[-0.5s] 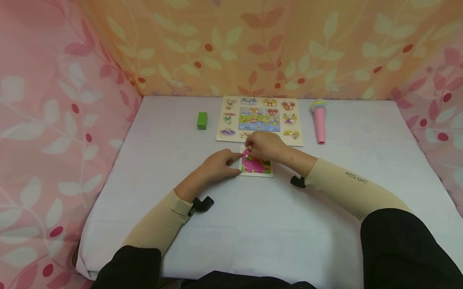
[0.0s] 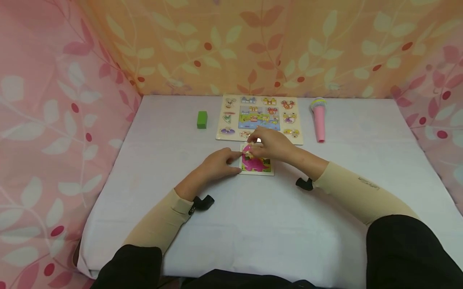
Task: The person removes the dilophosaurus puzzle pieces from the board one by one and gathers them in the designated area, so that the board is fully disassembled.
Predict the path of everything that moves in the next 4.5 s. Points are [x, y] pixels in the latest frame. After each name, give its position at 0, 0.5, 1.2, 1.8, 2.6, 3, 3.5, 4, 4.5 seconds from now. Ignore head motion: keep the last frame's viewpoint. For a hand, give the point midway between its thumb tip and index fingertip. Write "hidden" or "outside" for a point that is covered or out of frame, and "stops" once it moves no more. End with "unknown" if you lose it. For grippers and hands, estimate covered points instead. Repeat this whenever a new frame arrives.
puzzle piece with pink dinosaur head: [248, 149] [256, 150] [277, 152] [282, 160] stops
right hand: [249, 148] [257, 152] [280, 151] [285, 159] [283, 158] [280, 149] [265, 149] [255, 153] [257, 153]

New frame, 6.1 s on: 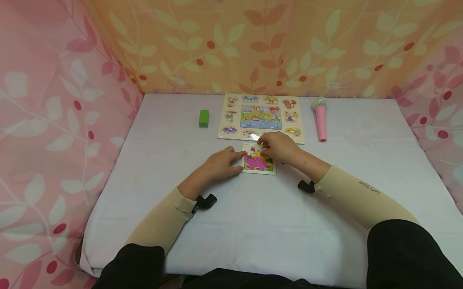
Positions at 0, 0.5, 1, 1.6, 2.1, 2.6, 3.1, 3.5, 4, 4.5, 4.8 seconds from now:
cream puzzle piece with pink tab: [257, 149] [259, 145] [273, 141] [292, 143] [300, 149] [299, 157] stops
right hand: [258, 149] [260, 146] [275, 143] [295, 145] [304, 151] [302, 159] [301, 160] [302, 152] [292, 149] [275, 149] [268, 152]

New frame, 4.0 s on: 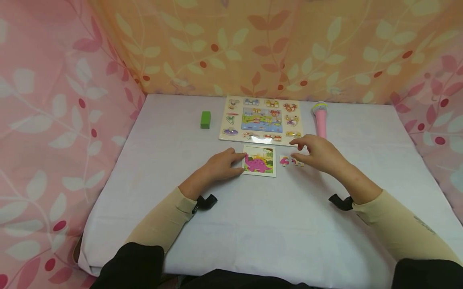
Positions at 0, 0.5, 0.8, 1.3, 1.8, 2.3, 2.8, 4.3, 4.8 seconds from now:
puzzle piece with dark green foliage: [268, 153] [268, 153] [268, 153] [268, 152] [268, 152] [268, 151] [267, 151] [282, 151] [297, 150]
right hand: [292, 152] [275, 151] [269, 154] [269, 156] [269, 156] [271, 154] [268, 153] [283, 152] [300, 151]

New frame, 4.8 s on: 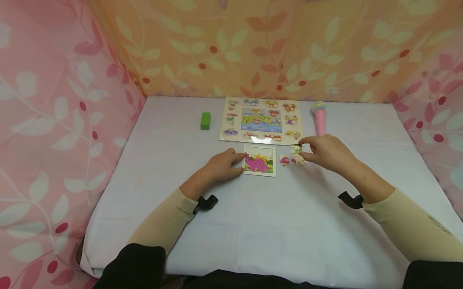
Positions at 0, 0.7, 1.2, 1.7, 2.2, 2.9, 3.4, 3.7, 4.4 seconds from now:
puzzle piece with dark green foliage: [296, 149] [317, 156] [317, 161] stops
right hand: [300, 151] [320, 157] [321, 162] [320, 163] [318, 151] [292, 145] [270, 147] [258, 153] [250, 160]

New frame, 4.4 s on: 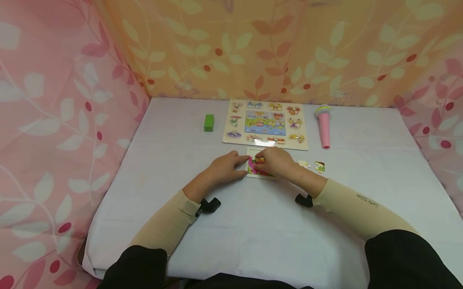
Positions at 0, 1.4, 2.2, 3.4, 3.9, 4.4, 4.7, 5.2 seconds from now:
pink and green neck puzzle piece: [253, 162] [253, 160] [254, 161] [273, 155] [289, 163] [291, 173] [289, 177] [290, 177]
right hand: [254, 163] [254, 163] [256, 162] [276, 157] [291, 164] [295, 175] [292, 178] [292, 179]

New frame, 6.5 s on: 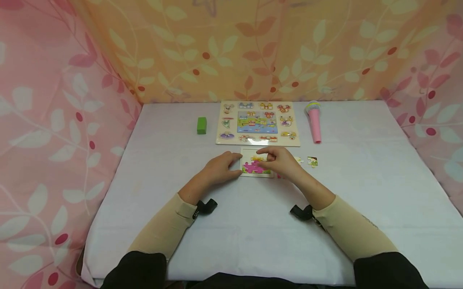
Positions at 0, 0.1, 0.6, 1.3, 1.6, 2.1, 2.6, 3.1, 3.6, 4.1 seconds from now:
pink and yellow puzzle piece: [256, 162] [256, 162] [257, 162] [253, 163] [253, 160] [265, 157] [283, 160] [295, 164] [299, 171] [297, 174]
right hand: [256, 159] [255, 159] [256, 163] [256, 163] [255, 160] [267, 158] [286, 163] [300, 168] [303, 173] [301, 176]

